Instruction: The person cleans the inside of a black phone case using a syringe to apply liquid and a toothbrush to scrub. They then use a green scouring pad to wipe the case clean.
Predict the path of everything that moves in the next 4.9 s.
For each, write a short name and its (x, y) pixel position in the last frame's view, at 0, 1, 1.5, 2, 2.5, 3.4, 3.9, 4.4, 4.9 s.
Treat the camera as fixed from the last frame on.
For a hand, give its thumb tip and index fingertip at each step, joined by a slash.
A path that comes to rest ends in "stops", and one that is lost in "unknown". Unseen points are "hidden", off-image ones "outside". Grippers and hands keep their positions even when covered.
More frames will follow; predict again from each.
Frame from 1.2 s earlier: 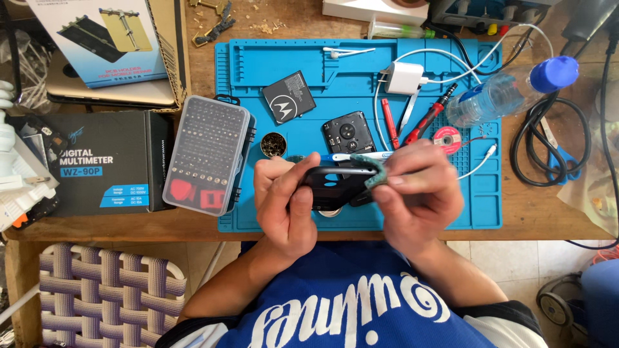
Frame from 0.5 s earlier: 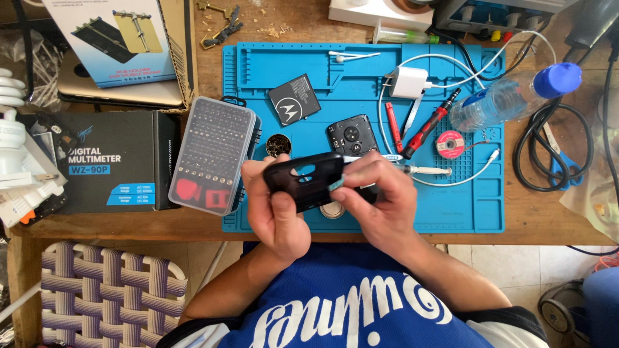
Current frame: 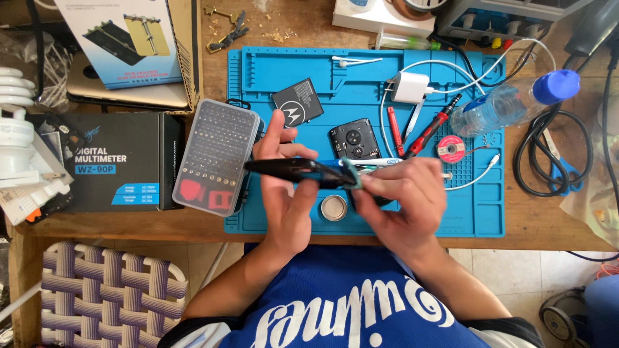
black phone case: (302, 171) (311, 158) (324, 168) (324, 160) (335, 163) (351, 189) (360, 193) (357, 200) (355, 193)
green scouring pad: (352, 174) (362, 180) (368, 193) (347, 211) (343, 226) (391, 143) (421, 135) (352, 162) (344, 172)
left hand: (311, 185)/(269, 122) (313, 179)/(300, 127) (298, 168)/(340, 134) (289, 155)/(356, 131) (304, 159)/(341, 151) (327, 185)/(360, 170) (333, 209)/(362, 180) (334, 206)/(355, 171) (331, 199)/(353, 160)
right hand: (355, 190)/(363, 187) (362, 194)/(366, 197) (383, 209)/(385, 205) (361, 223)/(356, 227) (345, 244)/(345, 237) (404, 150)/(413, 146) (435, 144)/(442, 118) (361, 185)/(358, 176) (357, 194)/(355, 183)

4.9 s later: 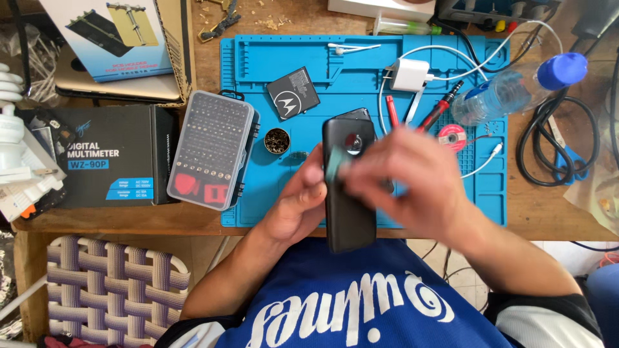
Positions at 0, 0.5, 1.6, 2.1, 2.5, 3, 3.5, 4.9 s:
black phone case: (349, 186) (346, 177) (322, 171) (315, 169) (318, 175) (342, 213) (345, 219) (349, 201)
green scouring pad: (337, 164) (333, 193) (363, 273) (362, 283) (352, 215) (376, 158) (369, 191) (373, 159)
left hand: (324, 191)/(348, 151) (324, 191)/(339, 139) (297, 182)/(332, 135) (289, 178)/(335, 134) (290, 181)/(337, 137) (314, 217)/(366, 174) (323, 224)/(358, 156) (326, 203)/(365, 166)
right hand: (351, 187)/(348, 175) (349, 209)/(343, 213) (380, 276)/(370, 276) (374, 290)/(375, 285) (369, 227)/(371, 228) (389, 180)/(390, 172) (381, 210)/(367, 202) (391, 177)/(400, 165)

